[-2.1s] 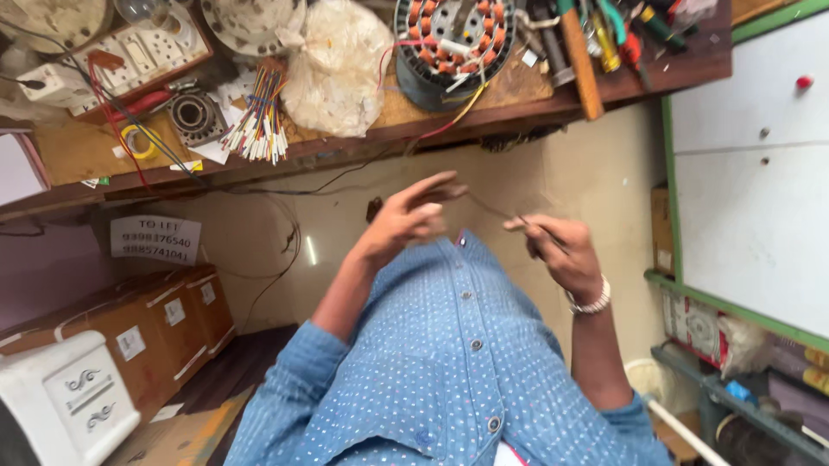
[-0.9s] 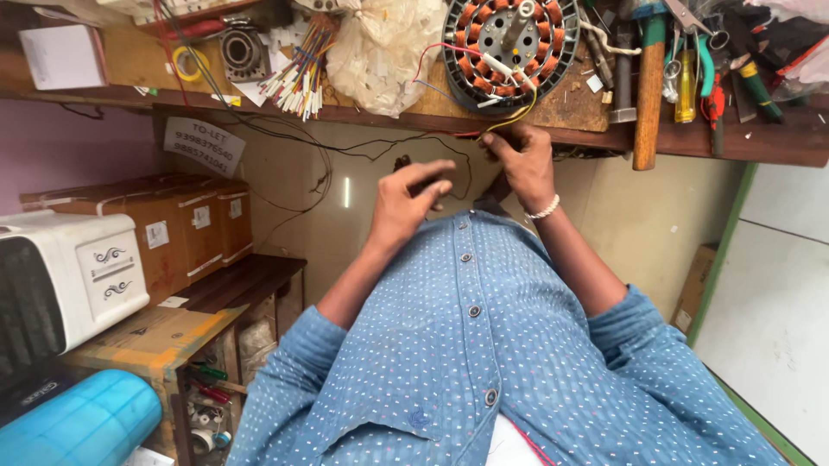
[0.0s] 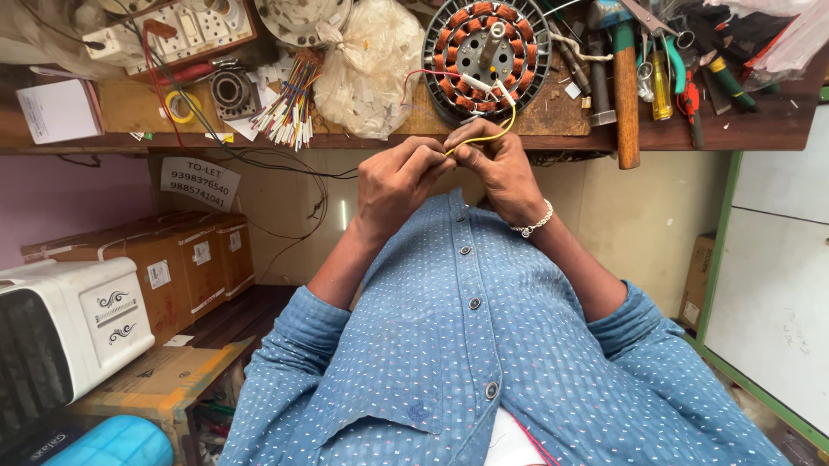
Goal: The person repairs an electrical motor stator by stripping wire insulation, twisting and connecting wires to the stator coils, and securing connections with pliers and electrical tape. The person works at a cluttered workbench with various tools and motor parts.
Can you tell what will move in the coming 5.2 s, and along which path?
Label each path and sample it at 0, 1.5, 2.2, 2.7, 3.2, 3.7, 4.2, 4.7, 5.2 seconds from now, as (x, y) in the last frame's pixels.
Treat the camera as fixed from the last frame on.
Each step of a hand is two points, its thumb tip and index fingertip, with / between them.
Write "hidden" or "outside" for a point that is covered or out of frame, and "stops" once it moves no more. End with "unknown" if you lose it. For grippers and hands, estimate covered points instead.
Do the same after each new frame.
round motor stator with copper coils and leads: (486, 53) (486, 53) (486, 53) (486, 53) (486, 53) (486, 53) (495, 44) (482, 56) (459, 42)
thin black wire: (350, 173) (345, 176) (335, 175) (356, 165) (361, 175) (359, 154) stops
left hand: (453, 161)/(439, 158) (431, 154)/(419, 149) (423, 156)/(416, 151) (429, 164)/(414, 135) (430, 133)/(430, 150) (417, 76)/(415, 71) (509, 36)/outside (505, 35)/(503, 13) (482, 111)/(487, 102)
right hand: (456, 148)/(452, 147) (442, 147)/(445, 141) (438, 147)/(441, 143) (445, 139)/(446, 134) (450, 145)/(452, 139) (570, 110)/(558, 104) (567, 116)/(555, 111) (543, 113)/(543, 96) (527, 115)/(531, 100)

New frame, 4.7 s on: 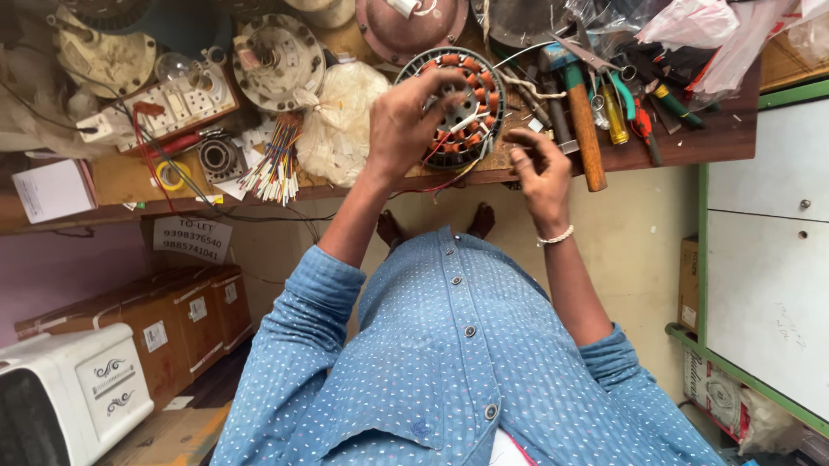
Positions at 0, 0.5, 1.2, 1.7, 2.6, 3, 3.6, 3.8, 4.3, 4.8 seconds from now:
round motor stator with copper coils and leads: (452, 105) (431, 94) stops
left hand: (468, 93)/(464, 75) (456, 159)/(459, 150) (473, 148)/(467, 133) (477, 163)/(467, 146) (445, 129)/(436, 129) (440, 115)/(428, 100) (462, 136)/(447, 100) (458, 127)/(445, 104) (464, 134)/(449, 110) (467, 122)/(461, 108)
right hand: (514, 149)/(513, 134) (501, 151)/(502, 137) (483, 166)/(478, 148) (488, 140)/(481, 133) (458, 149)/(473, 106) (458, 130)/(459, 108) (463, 116)/(461, 112) (464, 110)/(472, 91) (475, 113)/(483, 100) (488, 108)/(493, 100)

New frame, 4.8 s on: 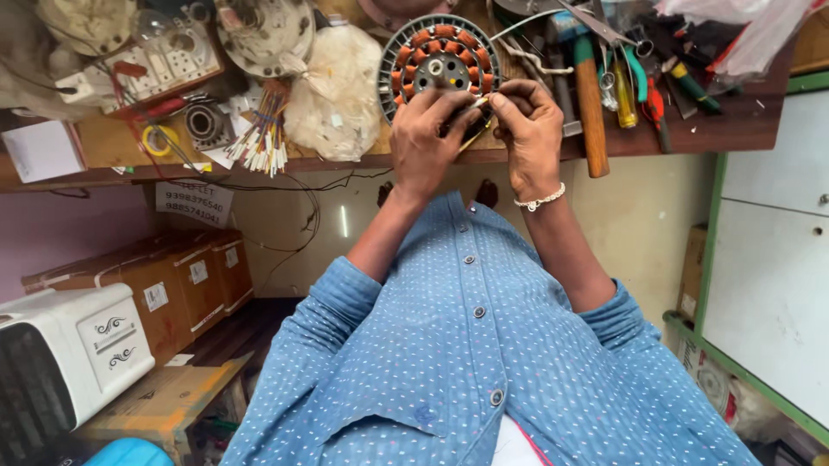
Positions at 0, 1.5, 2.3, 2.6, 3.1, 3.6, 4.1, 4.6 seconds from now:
yellow-handled probe with cable: (501, 113) (501, 113) (501, 113) (501, 113) (493, 115) (526, 124) (558, 109) (520, 121)
left hand: (475, 113)/(468, 98) (475, 114)/(471, 104) (478, 111)/(478, 97) (477, 114)/(478, 101) (485, 111)/(481, 104) (486, 108)/(480, 102) (492, 112)/(488, 103) (493, 113)/(485, 108)

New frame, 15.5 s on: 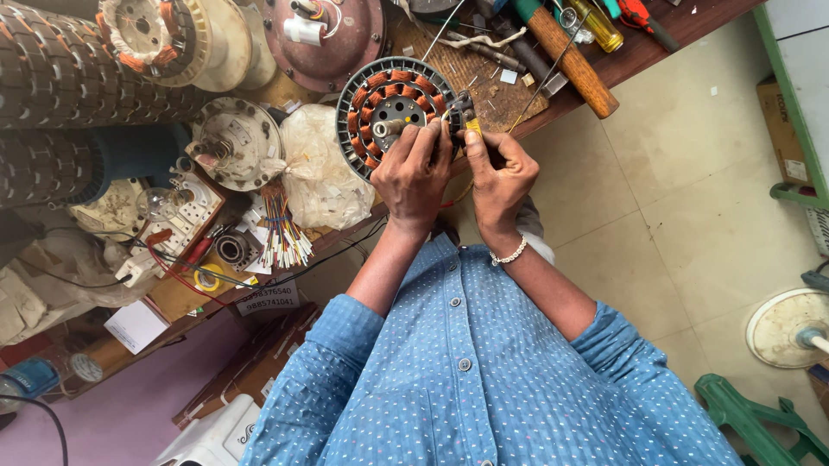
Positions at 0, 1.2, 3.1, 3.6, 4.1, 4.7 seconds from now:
yellow-handled probe with cable: (471, 123) (478, 93) (231, 220) stops
left hand: (446, 127)/(436, 124) (440, 123)/(426, 120) outside outside outside (399, 172)/(379, 163)
right hand: (471, 134)/(468, 133) (472, 99)/(486, 87) outside unknown

